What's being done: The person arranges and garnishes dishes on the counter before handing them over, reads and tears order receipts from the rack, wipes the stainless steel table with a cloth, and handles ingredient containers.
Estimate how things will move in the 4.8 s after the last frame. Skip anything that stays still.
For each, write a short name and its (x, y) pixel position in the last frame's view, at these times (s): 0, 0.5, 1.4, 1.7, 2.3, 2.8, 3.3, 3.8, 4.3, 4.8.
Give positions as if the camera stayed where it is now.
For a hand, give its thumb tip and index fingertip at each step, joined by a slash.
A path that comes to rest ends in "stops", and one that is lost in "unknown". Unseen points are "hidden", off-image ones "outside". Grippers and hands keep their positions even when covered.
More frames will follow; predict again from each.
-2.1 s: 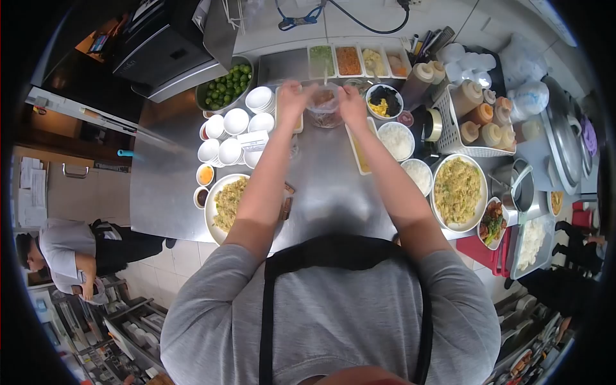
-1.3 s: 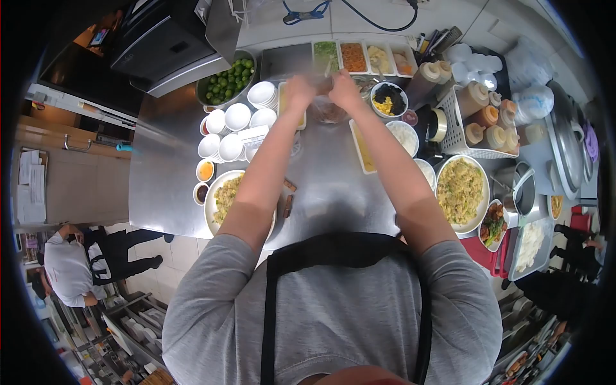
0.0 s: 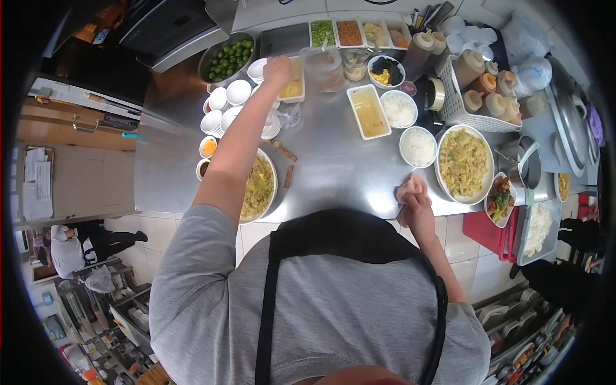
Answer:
pink cloth: (410, 193) (410, 193) (321, 98) (316, 203) (304, 262) (311, 105) (288, 266) (198, 214) (225, 268) (307, 190)
left hand: (288, 67)/(285, 66) (288, 65)/(285, 64) (294, 297)/(290, 290) (279, 264)/(272, 252) (279, 263)/(277, 249) (280, 277)/(276, 271) (260, 267)/(261, 262) (227, 303)/(229, 299) (216, 272)/(211, 267) (254, 231)/(257, 218)
right hand: (409, 204)/(406, 196) (410, 201)/(406, 194) (314, 101)/(314, 98) (310, 223)/(312, 214) (304, 247)/(299, 246) (308, 109)/(312, 104) (281, 268)/(275, 265) (183, 212)/(186, 213) (214, 282)/(203, 276) (297, 206)/(291, 190)

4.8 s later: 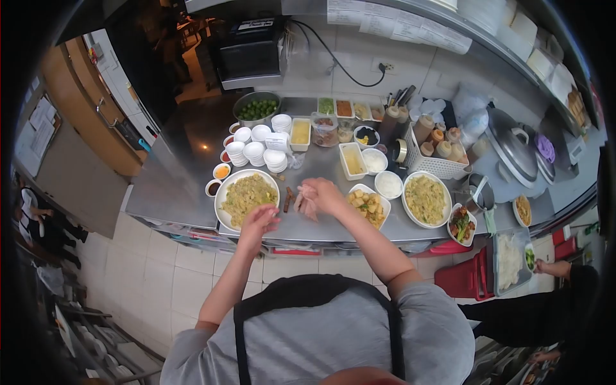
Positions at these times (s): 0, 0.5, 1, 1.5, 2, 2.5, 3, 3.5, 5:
pink cloth: (307, 203) (319, 198) stops
short paper order receipt: (345, 12) (345, 12) (344, 19) (320, 18) (315, 17) (309, 15) stops
long paper order receipt: (377, 17) (377, 17) (377, 17) (377, 17) (377, 17) (377, 17) hidden hidden (342, 30)
left hand: (271, 209)/(273, 203) (307, 106)/(307, 100) (332, 18)/(333, 15) (307, 10)/(311, 1) (294, 6)/outside (283, 19)/(281, 15) (284, 24)/(284, 20) (285, 20)/(283, 16) (324, 41)/(331, 26)
right hand: (306, 196)/(304, 184) (371, 211)/(378, 214) (393, 220)/(396, 222) (376, 223)/(378, 217) (369, 219)/(370, 213) (355, 201)/(359, 200) (326, 191)/(326, 188) (388, 199)/(387, 190) (375, 241)/(380, 226)

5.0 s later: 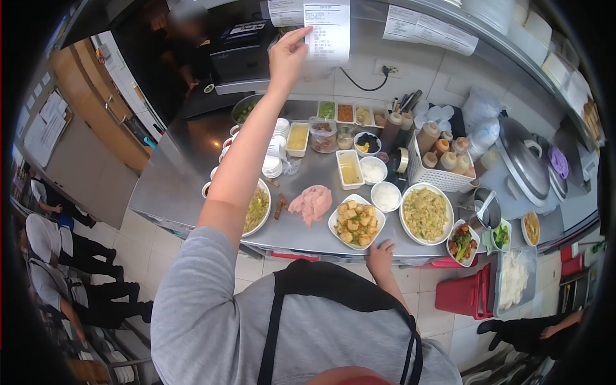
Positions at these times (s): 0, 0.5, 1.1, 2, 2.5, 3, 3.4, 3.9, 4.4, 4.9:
long paper order receipt: (327, 31) (336, 23) (334, 21) (337, 16) stops
left hand: (304, 45)/(311, 27) (315, 30)/(315, 19) (311, 54)/(302, 48) (269, 22)/(258, 21) (272, 26)/(260, 26) (267, 41)/(265, 35) (252, 49)/(258, 50) (306, 144)/(308, 137) (330, 210)/(341, 202) (329, 203)/(332, 200)
right hand: (366, 255)/(374, 240) (367, 255)/(374, 238) (366, 257)/(377, 238) (368, 256)/(378, 235) (369, 254)/(378, 235) (371, 257)/(381, 236) (370, 257)/(381, 236) (377, 256)/(382, 247) (373, 240)/(374, 235) (369, 235)/(367, 226)

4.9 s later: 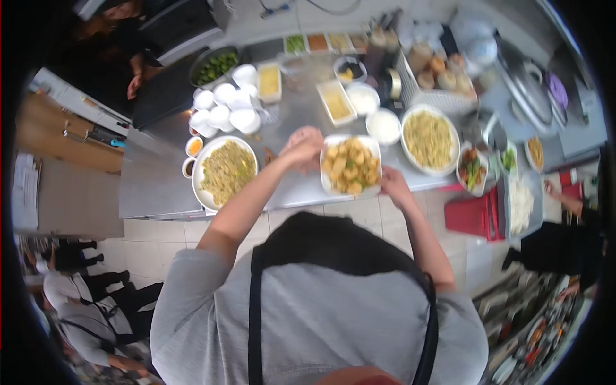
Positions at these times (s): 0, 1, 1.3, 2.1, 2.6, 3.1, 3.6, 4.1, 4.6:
pink cloth: (304, 142) (319, 121) (322, 146) (310, 116) (336, 166) (357, 160) stops
square white bowl of fried tofu: (350, 166) (281, 138) (284, 130) (291, 147) (277, 142) (308, 169) (307, 159) stops
left hand: (321, 146)/(324, 141) (251, 162)/(260, 156) (258, 151)/(266, 145) (262, 166)/(269, 157) (252, 161)/(260, 149) (290, 185)/(295, 175) (295, 225)/(295, 222) (262, 262)/(263, 258) (269, 254)/(269, 250)
right hand: (375, 176)/(370, 166) (315, 114)/(314, 104) (323, 132)/(321, 125) (311, 119)/(301, 115) (342, 146)/(327, 140) (354, 208)/(356, 200) (433, 210)/(432, 206) (438, 179)/(433, 175) (448, 183)/(442, 177)

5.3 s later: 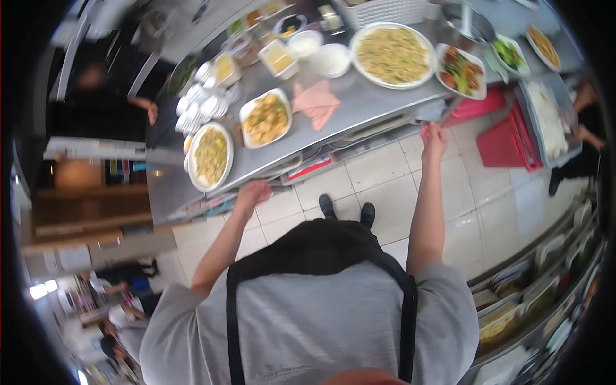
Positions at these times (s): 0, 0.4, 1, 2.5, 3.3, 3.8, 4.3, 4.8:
pink cloth: (316, 103) (316, 103) (316, 103) (316, 103) (327, 102) (262, 79) (303, 102) (291, 102)
square white bowl of fried tofu: (266, 118) (265, 119) (183, 132) (146, 135) stops
square white bowl of broccoli: (509, 54) (509, 54) (509, 54) (525, 62) (272, 95) (273, 121) (215, 124) (178, 180)
left hand: (261, 183)/(265, 181) (249, 139)/(256, 134) (170, 156)/(178, 147) (184, 39)/(182, 32) (222, 109)/(235, 97) (221, 131)/(230, 119) (179, 148)/(185, 134) (171, 186)/(173, 183)
right hand: (432, 119)/(429, 121) (279, 138)/(275, 133) (298, 95)/(298, 84) (531, 79)/(532, 76) (297, 82)/(302, 85) (242, 88)/(244, 86) (278, 89)/(278, 86) (277, 113)/(269, 101)

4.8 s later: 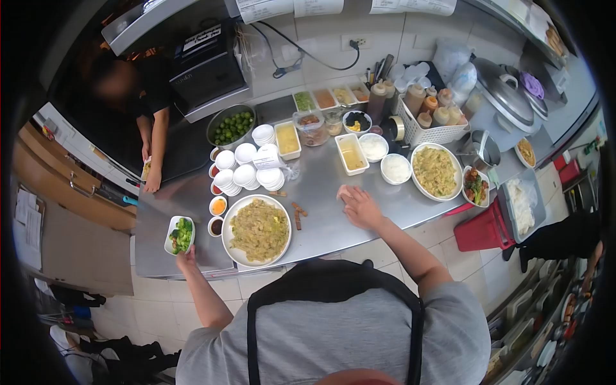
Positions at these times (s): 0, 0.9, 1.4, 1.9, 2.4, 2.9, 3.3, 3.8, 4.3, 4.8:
pink cloth: (346, 195) (367, 199) (381, 193) (373, 207) (464, 231) (476, 214) (439, 216) (362, 220) (371, 217) (371, 217)
square white bowl of broccoli: (180, 236) (164, 142) stops
large round plate of fried rice: (436, 171) (436, 171) (436, 171) (436, 171) (437, 172) (442, 183) (443, 207) (259, 205) (175, 243) (181, 236)
square white bowl of meat and greens: (476, 186) (476, 186) (476, 186) (476, 186) (476, 186) (476, 186) (476, 186) (476, 186) (446, 170) (445, 172)
left hand: (180, 243)/(181, 240) (292, 36)/(288, 26) (304, 46)/(286, 43) (341, 91)/(335, 86) (430, 190)/(425, 190) (426, 196)/(422, 190) (415, 225)/(418, 215) (243, 243)/(245, 229) (177, 257)/(176, 252) (204, 203)/(193, 196)
right hand: (350, 206)/(344, 193) (371, 215)/(368, 202) (388, 209)/(387, 197) (386, 220)/(381, 209) (481, 215)/(478, 212) (482, 196)/(479, 194) (461, 191)/(451, 184) (366, 208)/(356, 205) (454, 189)/(455, 189) (459, 186)/(457, 182)

